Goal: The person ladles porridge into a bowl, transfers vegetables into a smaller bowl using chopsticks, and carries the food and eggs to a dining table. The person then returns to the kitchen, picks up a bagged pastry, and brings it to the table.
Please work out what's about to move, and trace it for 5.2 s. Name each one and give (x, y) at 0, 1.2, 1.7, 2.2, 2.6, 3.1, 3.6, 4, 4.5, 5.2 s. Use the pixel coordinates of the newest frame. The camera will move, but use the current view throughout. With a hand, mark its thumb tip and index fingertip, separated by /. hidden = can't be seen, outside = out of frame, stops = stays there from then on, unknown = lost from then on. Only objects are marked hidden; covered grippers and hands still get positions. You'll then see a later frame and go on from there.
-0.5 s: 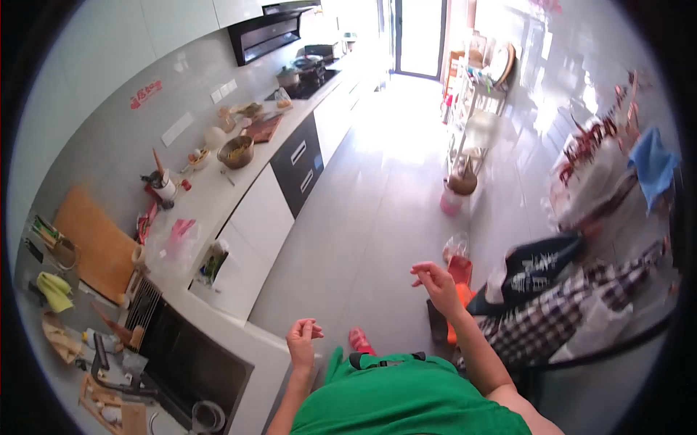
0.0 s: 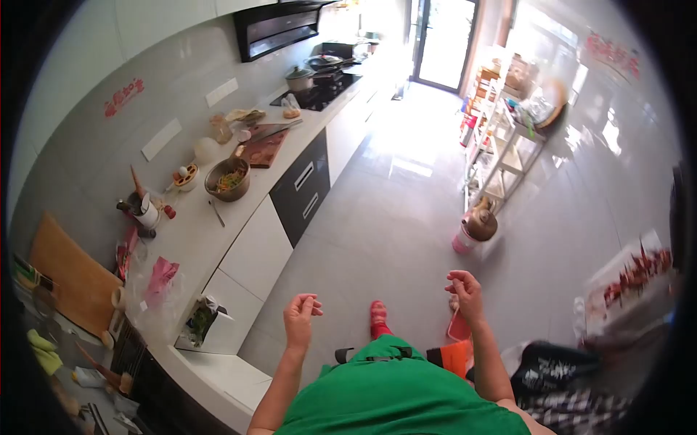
golden pastry in clear plastic bag: (291, 111) (291, 111) (293, 115) (283, 102) (271, 167) (359, 343) outside outside hidden hidden
left hand: (309, 297)/(315, 298) (243, 190)/(246, 191) (267, 163)/(268, 165) (280, 168)/(281, 170) (297, 205)/(296, 210) (379, 340)/(357, 354) outside outside unknown
right hand: (454, 280)/(451, 275) (291, 109)/(298, 106) (284, 108)/(299, 99) (278, 93)/(278, 96) (264, 146)/(263, 152) (352, 321)/(357, 326) outside unknown

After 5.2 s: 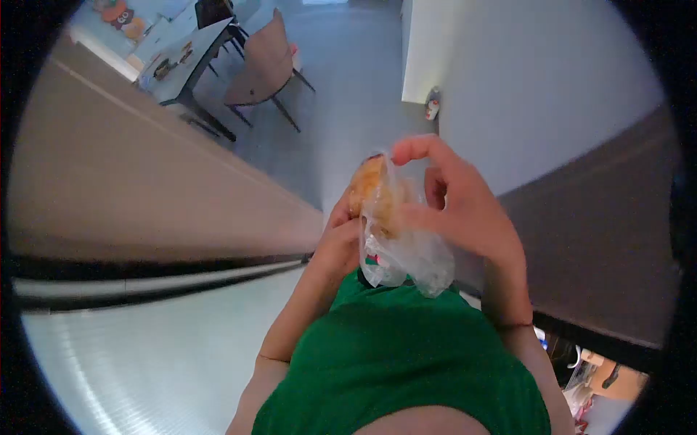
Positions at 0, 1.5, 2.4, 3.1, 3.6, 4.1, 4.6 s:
golden pastry in clear plastic bag: (380, 200) outside (167, 15) (154, 50) (149, 65) (174, 80) (172, 79)
left hand: (373, 218)/(373, 176) outside (154, 36)/(162, 33) unknown
right hand: (401, 204)/(404, 164) outside (155, 11)/(157, 22) (160, 28)/(161, 29) (159, 52)/(159, 48) (173, 44)/(176, 44) (270, 116)/(276, 122)

